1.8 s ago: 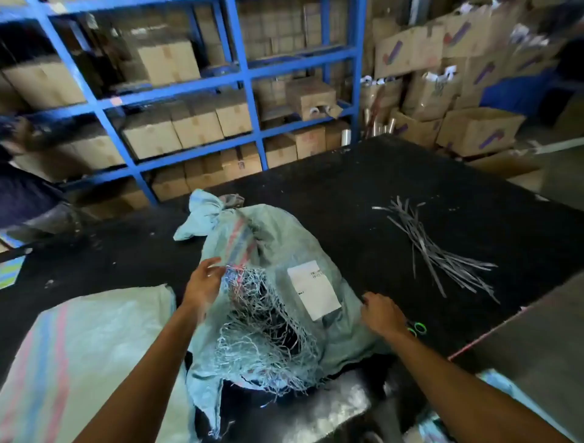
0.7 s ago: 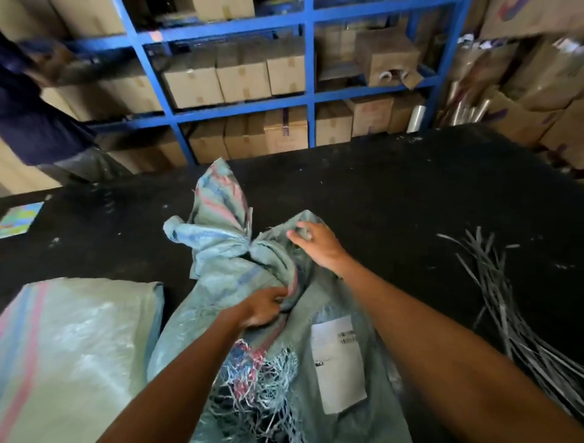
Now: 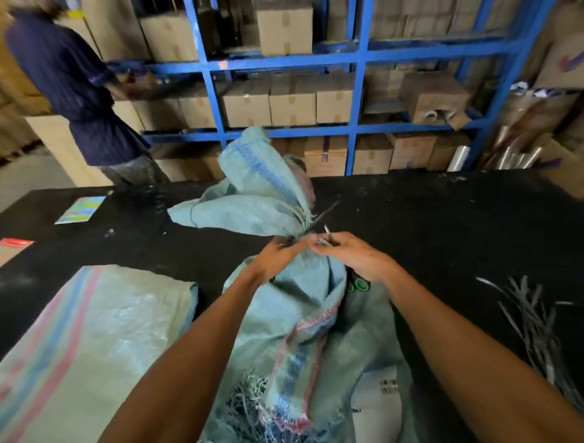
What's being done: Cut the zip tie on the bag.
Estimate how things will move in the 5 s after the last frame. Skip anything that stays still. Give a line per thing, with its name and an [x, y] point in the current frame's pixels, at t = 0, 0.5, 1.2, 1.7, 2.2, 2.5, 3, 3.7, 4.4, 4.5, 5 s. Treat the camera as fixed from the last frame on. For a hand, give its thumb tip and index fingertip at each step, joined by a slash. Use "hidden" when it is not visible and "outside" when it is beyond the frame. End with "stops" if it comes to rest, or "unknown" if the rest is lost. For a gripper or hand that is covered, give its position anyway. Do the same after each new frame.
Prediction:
torn green woven sack: [301, 329] [307, 337] [303, 332] [308, 327] [306, 320] [306, 317] [302, 326] stops
green-handled scissors: [345, 269] [340, 272] [322, 263] [333, 241] [345, 219] [346, 209] [311, 246] [312, 259] [317, 254] stops
dark zip tie: [312, 225] [312, 225] [312, 225] [312, 225] [326, 244] [309, 232] [280, 224] [289, 224] [294, 230] stops
left hand: [315, 237]/[317, 239] [317, 245]/[318, 250] [296, 235]/[286, 236] [305, 257]/[303, 257] [331, 252]/[312, 233] [314, 242]/[311, 215] [292, 223]/[290, 221] [288, 230]/[285, 224] [298, 233]/[295, 232] [302, 235]/[297, 236] [302, 238]/[298, 238]
right hand: [310, 247]/[305, 243] [321, 255]/[318, 241] [329, 262]/[330, 256] [327, 258]/[326, 246] [334, 223]/[347, 234] [326, 206]/[334, 218] [303, 246]/[300, 256] [303, 261]/[302, 270] [306, 257]/[307, 261] stops

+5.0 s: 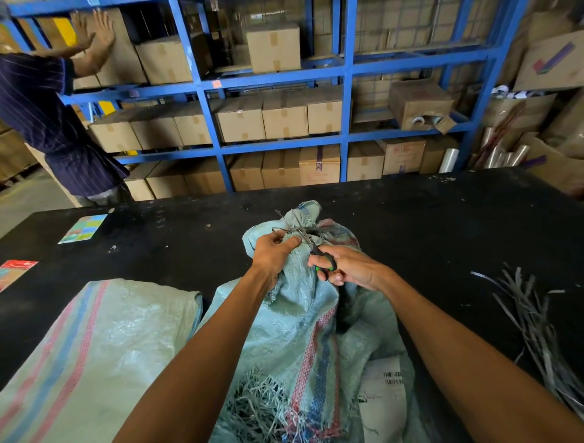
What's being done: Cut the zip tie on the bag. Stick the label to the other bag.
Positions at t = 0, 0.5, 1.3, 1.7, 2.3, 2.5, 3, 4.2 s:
torn green woven sack: [306, 329] [307, 327] [302, 327] [304, 326] [301, 327] [301, 328] [318, 349] [315, 355]
green-handled scissors: [318, 252] [322, 260] [320, 249] [316, 244] [322, 255] [348, 246] [452, 368] [437, 403]
dark zip tie: [294, 230] [292, 228] [295, 226] [290, 228] [292, 235] [301, 237] [331, 272] [348, 269]
left hand: [301, 240]/[296, 240] [297, 237]/[293, 240] [303, 234]/[296, 231] [306, 239]/[297, 231] [299, 242]/[292, 236] [295, 236]/[290, 238] [334, 276]/[328, 271] [329, 265]/[328, 267]
right hand: [308, 258]/[308, 264] [317, 273]/[312, 270] [311, 253]/[308, 258] [311, 252]/[308, 255] [314, 253]/[310, 266] [339, 247]/[333, 252] [444, 385]/[452, 380] [365, 265]/[367, 267]

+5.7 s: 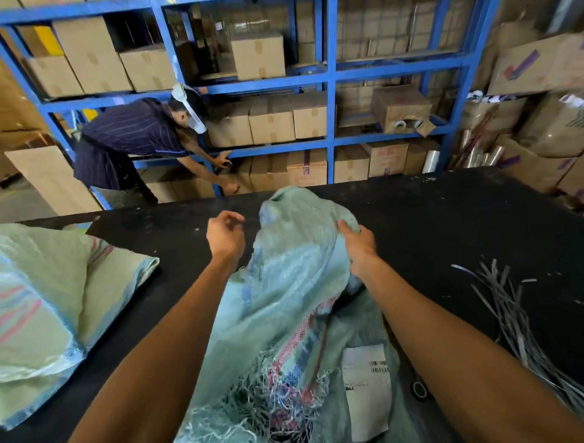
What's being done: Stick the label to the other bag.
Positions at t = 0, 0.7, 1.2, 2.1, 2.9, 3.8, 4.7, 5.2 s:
torn green woven sack: [297, 320] [294, 336] [290, 347] [283, 358] [274, 354] [279, 349] [279, 348] [280, 355]
white shipping label: [367, 391] [367, 391] [367, 391] [345, 372] [334, 356] [349, 350] [366, 330] [354, 311]
left hand: [237, 226]/[244, 224] [274, 244]/[267, 238] [319, 298]/[302, 304] [310, 312]/[301, 308] [294, 318]/[284, 313] [322, 336]/[319, 322] [336, 354]/[338, 338] [324, 353]/[330, 338]
right hand: [338, 219]/[341, 226] [301, 299]/[294, 290] [321, 275]/[322, 269] [330, 329]/[330, 327] [338, 317]/[332, 314] [352, 319]/[351, 303] [363, 298]/[358, 285] [354, 272]/[350, 264]

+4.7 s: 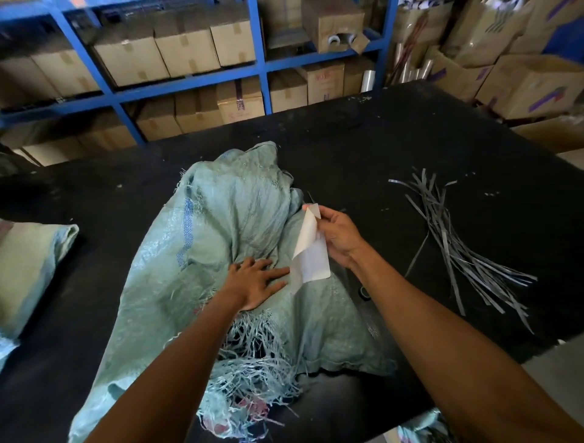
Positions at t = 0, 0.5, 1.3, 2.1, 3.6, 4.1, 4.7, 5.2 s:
torn green woven sack: [237, 288] [234, 293] [117, 273] stops
pale striped woven sack: [27, 269] [27, 269] [27, 269] [27, 269] outside outside outside outside
white shipping label: [310, 249] [290, 232] [156, 245] outside outside outside outside outside
left hand: [287, 278]/[290, 265] [278, 281]/[283, 266] [186, 294]/[153, 290] [8, 345]/outside [35, 347]/[53, 323] [9, 408]/outside outside/[6, 310] [49, 390]/[58, 384]
right hand: [307, 222]/[301, 210] [295, 198]/[291, 191] [206, 241]/[200, 233] [42, 280]/[44, 274] [43, 261]/[57, 255] [7, 266]/[2, 264] [13, 263]/[48, 253] [3, 286]/[15, 278]

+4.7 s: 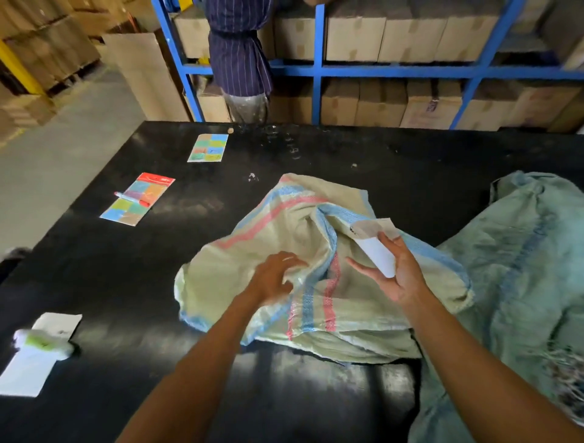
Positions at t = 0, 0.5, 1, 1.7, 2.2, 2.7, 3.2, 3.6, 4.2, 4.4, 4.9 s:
pale striped woven sack: [315, 274] [336, 322] [350, 322] [265, 253] [292, 255] [317, 260] stops
white shipping label: [375, 244] [356, 263] [350, 297] [314, 258] [346, 301] [287, 314] [266, 305] [270, 298] [274, 297] [274, 298] [271, 305]
left hand: [293, 285]/[304, 260] [357, 362]/[361, 359] [306, 346]/[317, 346] [313, 299]/[296, 274] [291, 328]/[269, 286] [253, 320]/[253, 301] [256, 291]/[250, 288] [246, 283]/[250, 288] [251, 292]/[250, 285] [254, 297]/[246, 280] [278, 326]/[261, 283]
right hand: [374, 234]/[370, 228] [358, 251]/[349, 242] [353, 281]/[351, 268] [316, 242]/[312, 231] [346, 285]/[349, 275] [283, 294]/[283, 278] [266, 289]/[272, 274] [274, 297]/[278, 272] [290, 306]/[291, 294] [290, 309]/[289, 299] [279, 296]/[272, 275]

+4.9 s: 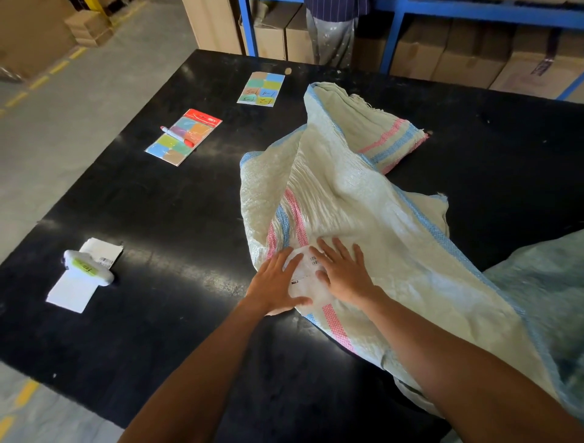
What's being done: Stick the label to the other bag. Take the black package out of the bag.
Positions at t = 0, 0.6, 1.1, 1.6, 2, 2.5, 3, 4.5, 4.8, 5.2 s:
torn green woven sack: [547, 306] [547, 306] [547, 306] [547, 306] [547, 306] outside outside outside outside outside
pale striped woven sack: [374, 242] [374, 242] [352, 240] [318, 297] [335, 253] stops
white shipping label: [308, 279] [320, 280] [305, 279] [259, 298] stops
left hand: [311, 300]/[299, 251] [323, 303]/[298, 249] [343, 305]/[327, 251] [332, 347]/[332, 311] [495, 440]/[476, 387] outside outside outside outside outside
right hand: [317, 269]/[312, 245] [341, 301]/[337, 269] [406, 278]/[408, 257] [358, 365]/[347, 341] outside outside outside outside outside outside

